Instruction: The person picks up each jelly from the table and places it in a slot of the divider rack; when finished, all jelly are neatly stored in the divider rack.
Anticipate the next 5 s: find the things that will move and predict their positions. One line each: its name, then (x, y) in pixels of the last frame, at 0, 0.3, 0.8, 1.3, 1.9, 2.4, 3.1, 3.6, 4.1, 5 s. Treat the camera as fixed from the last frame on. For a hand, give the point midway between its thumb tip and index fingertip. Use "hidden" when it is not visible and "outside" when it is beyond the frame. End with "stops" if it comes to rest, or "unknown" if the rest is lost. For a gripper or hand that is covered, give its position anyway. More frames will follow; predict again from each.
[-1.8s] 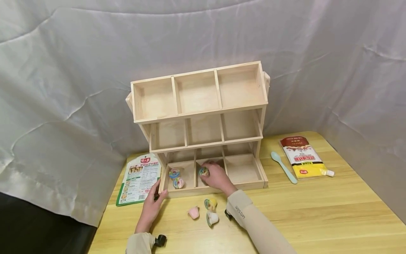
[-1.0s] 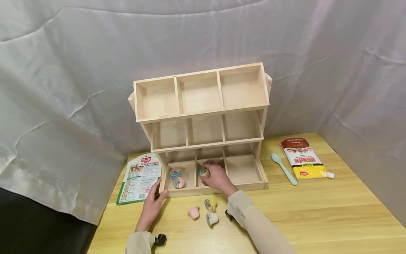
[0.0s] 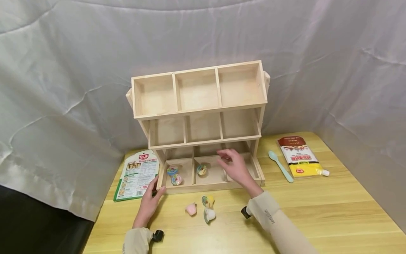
yellow jelly cup: (209, 201) (209, 201) (207, 201) (207, 201) (206, 197) (206, 195) stops
right hand: (218, 158) (210, 179) (205, 200) (205, 199) (205, 193) (205, 190) stops

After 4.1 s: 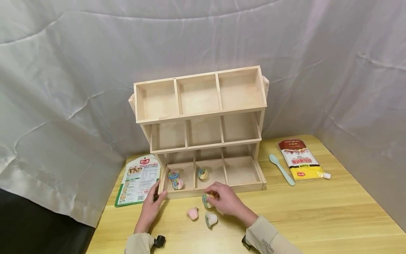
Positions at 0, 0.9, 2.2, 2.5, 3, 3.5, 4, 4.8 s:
yellow jelly cup: (207, 200) (207, 197) (210, 189) (213, 185) (214, 183) (214, 181) (215, 177) (233, 161)
right hand: (206, 195) (206, 193) (211, 185) (213, 181) (215, 179) (214, 178) (215, 173) (232, 160)

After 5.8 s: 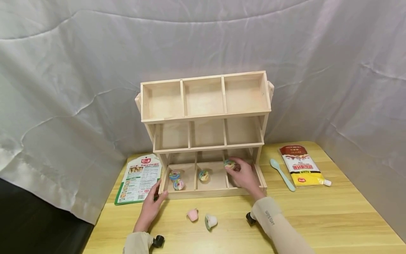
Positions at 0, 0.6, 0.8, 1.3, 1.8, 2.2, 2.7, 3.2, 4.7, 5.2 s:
yellow jelly cup: (230, 164) (218, 173) stops
white jelly cup: (211, 222) (211, 222) (211, 222) (211, 222) (211, 222) (211, 222) (211, 222) (211, 221) (216, 192) (227, 179)
right hand: (228, 164) (215, 173) (215, 174) (215, 176) (215, 176) (216, 173) (212, 189) (207, 220) (214, 193) (224, 180)

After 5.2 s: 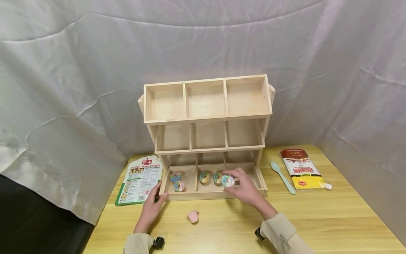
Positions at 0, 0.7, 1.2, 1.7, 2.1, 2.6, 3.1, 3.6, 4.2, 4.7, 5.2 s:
white jelly cup: (228, 181) (234, 174) (235, 175) (235, 176) stops
right hand: (225, 182) (231, 175) (232, 175) (233, 176) stops

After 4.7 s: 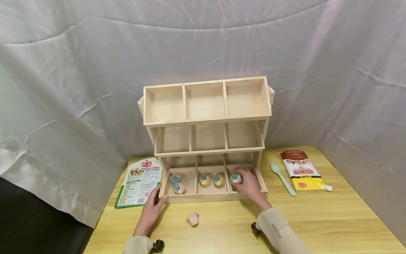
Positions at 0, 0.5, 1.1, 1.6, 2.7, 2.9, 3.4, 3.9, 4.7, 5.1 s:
pink jelly cup: (193, 219) (193, 219) (193, 219) (193, 219) (193, 220) (193, 219) (195, 209) stops
right hand: (234, 178) (234, 181) (232, 177) (204, 192) (189, 221) (190, 221) (192, 211) (194, 207) stops

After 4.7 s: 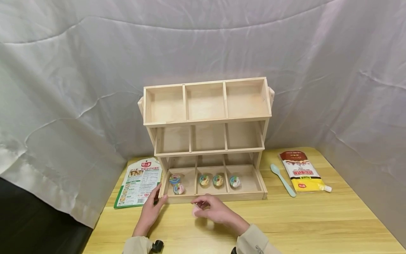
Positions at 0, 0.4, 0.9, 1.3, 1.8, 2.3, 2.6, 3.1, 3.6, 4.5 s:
pink jelly cup: (197, 210) (197, 209) (198, 209) (198, 209) (199, 209) (200, 209) (200, 210) (200, 210) (200, 210) (219, 185)
right hand: (194, 209) (195, 209) (195, 209) (195, 209) (196, 210) (196, 210) (196, 210) (196, 210) (196, 211) (216, 183)

